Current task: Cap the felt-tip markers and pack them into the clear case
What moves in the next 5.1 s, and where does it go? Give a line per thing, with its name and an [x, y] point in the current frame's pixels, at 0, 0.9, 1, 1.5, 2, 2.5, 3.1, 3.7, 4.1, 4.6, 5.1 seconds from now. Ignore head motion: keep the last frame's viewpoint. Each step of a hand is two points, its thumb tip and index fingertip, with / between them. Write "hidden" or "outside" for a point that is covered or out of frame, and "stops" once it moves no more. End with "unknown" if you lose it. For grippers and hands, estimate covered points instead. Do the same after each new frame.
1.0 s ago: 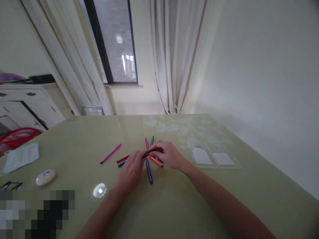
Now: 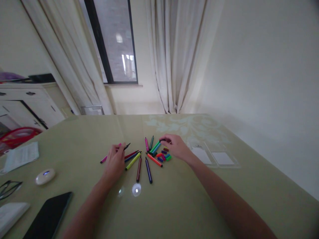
black marker cap: [162, 139] hidden hidden hidden hidden [160, 151] stops
magenta marker: [105, 159] [115, 149] [127, 146] [145, 154] [132, 150] [136, 157] [142, 167] [143, 170] stops
magenta marker cap: [120, 145] [122, 145] [133, 142] [152, 152] [161, 141] [170, 142] [167, 152] stops
left hand: [124, 151]/[125, 144] [113, 150]/[114, 151] [120, 149]/[121, 148] [146, 158]/[148, 157] [132, 152]/[135, 147] [143, 165]/[146, 162] [165, 178]/[161, 182] [137, 153]/[135, 150] [138, 153]/[138, 150] [175, 192]/[169, 196] [159, 174]/[162, 166]
right hand: [162, 142]/[158, 141] [161, 147]/[159, 146] [155, 147]/[155, 145] [146, 156]/[145, 157] [159, 144]/[156, 143] [170, 146]/[167, 147] [168, 139]/[170, 141] [159, 156]/[159, 149] [163, 150]/[161, 144] [169, 179]/[173, 183] [188, 162]/[193, 153]

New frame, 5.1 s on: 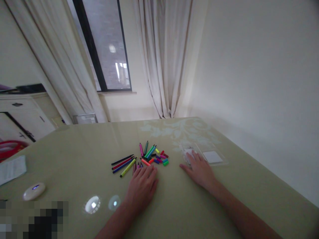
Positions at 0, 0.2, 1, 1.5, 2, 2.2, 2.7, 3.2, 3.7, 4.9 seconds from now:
orange marker: [147, 163] [144, 163] [142, 163] [150, 171] [152, 177] [153, 178] [156, 176] [159, 171] [160, 172] [164, 177]
orange marker cap: [151, 161] [151, 161] [151, 161] [151, 161] [151, 161] [150, 161] [167, 154] [179, 165] [177, 169] [176, 174]
left hand: [154, 178]/[157, 170] [153, 178]/[156, 171] [152, 175]/[155, 167] [159, 183]/[162, 183] [153, 195]/[159, 194] [148, 191]/[159, 180] [151, 181]/[155, 178] [149, 175]/[151, 173] [150, 176]/[153, 174] [155, 182]/[157, 180]
right hand: [182, 164]/[186, 155] [180, 165]/[184, 155] [172, 168]/[167, 157] [171, 168]/[164, 161] [153, 161]/[151, 159] [151, 160]/[150, 160] [168, 155]/[167, 155] [178, 166]/[177, 165] [176, 170]/[174, 168] [175, 176]/[173, 175]

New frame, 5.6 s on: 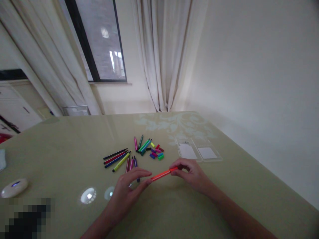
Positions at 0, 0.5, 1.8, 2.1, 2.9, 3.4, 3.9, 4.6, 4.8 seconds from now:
magenta marker: [132, 164] [132, 164] [132, 164] [132, 164] [132, 164] [132, 164] [132, 164] [131, 169] [134, 173]
orange marker: [161, 175] [158, 182] stops
dark purple marker: [137, 167] [135, 167] [147, 164] [152, 165] [156, 170] [157, 172] [160, 174] [162, 186] [163, 185]
dark purple marker cap: [155, 154] [155, 154] [171, 157] [173, 157] [169, 166] [170, 169] [172, 170] [175, 179] [176, 179]
left hand: [150, 177]/[151, 175] [142, 173]/[141, 175] [141, 169]/[144, 166] [139, 171]/[143, 167] [142, 178]/[147, 175] [144, 179]/[148, 177] [147, 181]/[152, 180] [133, 171]/[130, 174] [134, 172]/[132, 178]
right hand: [170, 171]/[170, 171] [168, 173]/[164, 171] [173, 158]/[170, 155] [174, 160]/[173, 156] [171, 168]/[169, 164] [172, 171]/[171, 167] [170, 172]/[170, 169] [174, 182]/[173, 180] [167, 169]/[167, 167]

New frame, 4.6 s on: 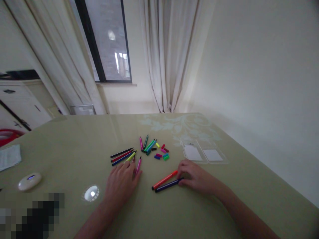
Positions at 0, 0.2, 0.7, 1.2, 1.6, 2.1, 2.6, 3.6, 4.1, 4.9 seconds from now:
magenta marker: [138, 168] [142, 172] [144, 161] [153, 167] [158, 163] [158, 164] [163, 167] [164, 171] [162, 175] [159, 174]
magenta marker cap: [163, 151] [163, 151] [163, 148] [176, 161] [177, 159] [176, 162] [174, 167] [174, 171] [173, 170] [168, 170]
yellow marker: [130, 158] [130, 158] [130, 158] [130, 158] [130, 158] [130, 158] [130, 158] [130, 158] [128, 160] [140, 158]
left hand: [139, 170]/[136, 173] [140, 172]/[138, 177] [144, 162]/[144, 167] [146, 165]/[146, 163] [149, 169]/[148, 165] [150, 169]/[149, 164] [151, 172]/[152, 167] [152, 175]/[153, 171] [127, 160]/[126, 162] [138, 161]/[137, 160]
right hand: [179, 183]/[179, 181] [172, 169]/[173, 168] [162, 151]/[163, 152] [176, 163]/[176, 161] [178, 163]/[175, 159] [177, 166]/[174, 160] [175, 169]/[171, 165] [174, 173]/[171, 171] [173, 169]/[170, 170] [158, 144]/[159, 146]

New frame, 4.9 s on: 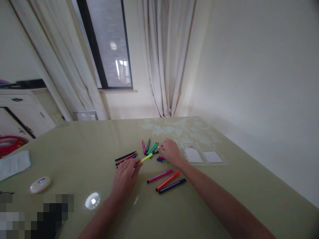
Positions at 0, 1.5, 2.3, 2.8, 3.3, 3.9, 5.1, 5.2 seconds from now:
yellow marker: [144, 160] [160, 166] [165, 171] [166, 172] [168, 174] [167, 187] stops
yellow marker cap: [159, 148] [177, 163] [178, 169] [180, 171] [181, 173] [178, 180] stops
brown marker: [141, 161] [141, 161] [141, 161] [141, 161] [141, 161] [136, 168] [152, 161] [152, 162]
brown marker cap: [169, 153] [169, 153] [169, 153] [169, 153] [169, 153] [169, 153] [177, 163] [177, 162]
left hand: [141, 164]/[140, 163] [150, 170]/[149, 165] [155, 174]/[153, 171] [155, 177]/[153, 175] [158, 180]/[156, 179] [138, 169]/[132, 175] [144, 164]/[145, 161] [146, 165]/[146, 163]
right hand: [160, 148]/[161, 149] [178, 167]/[176, 162] [177, 172]/[176, 170] [178, 173]/[178, 172] [177, 176]/[178, 174] [176, 182]/[176, 180] [176, 164]/[175, 163] [178, 165]/[176, 163]

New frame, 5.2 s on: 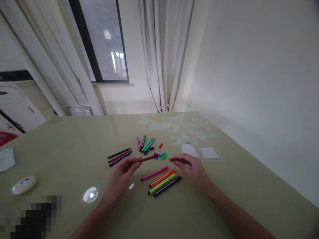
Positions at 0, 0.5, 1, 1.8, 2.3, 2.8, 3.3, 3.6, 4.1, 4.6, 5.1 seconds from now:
brown marker: [146, 159] [155, 164] [157, 166] [159, 169] [157, 176] stops
brown marker cap: [172, 159] [171, 160] [169, 164] [171, 168] [169, 170] [167, 170] [167, 170] [167, 170] [167, 170] [167, 170] hidden
bright green marker: [148, 145] [148, 145] [148, 145] [148, 145] [148, 145] [148, 145] [147, 146] [140, 156] [156, 165] [156, 165] [159, 169]
bright green marker cap: [164, 157] [164, 157] [164, 157] [164, 157] [164, 157] [164, 157] [165, 159] [167, 156] [176, 161] [173, 166] [172, 168]
left hand: [140, 163]/[140, 160] [146, 168]/[146, 164] [148, 170]/[148, 166] [151, 174]/[151, 169] [132, 159]/[133, 159] [132, 160]/[134, 158] [140, 154]/[143, 151] [135, 162]/[136, 162] [144, 168]/[146, 165] [145, 170]/[147, 166] [149, 172]/[151, 170]
right hand: [174, 162]/[172, 160] [173, 163]/[171, 159] [171, 167]/[168, 162] [173, 170]/[170, 167] [169, 170]/[166, 169] [167, 160]/[163, 158] [166, 158]/[164, 160] [168, 158]/[167, 156] [176, 164]/[174, 160] [174, 168]/[172, 164] [172, 171]/[169, 168]

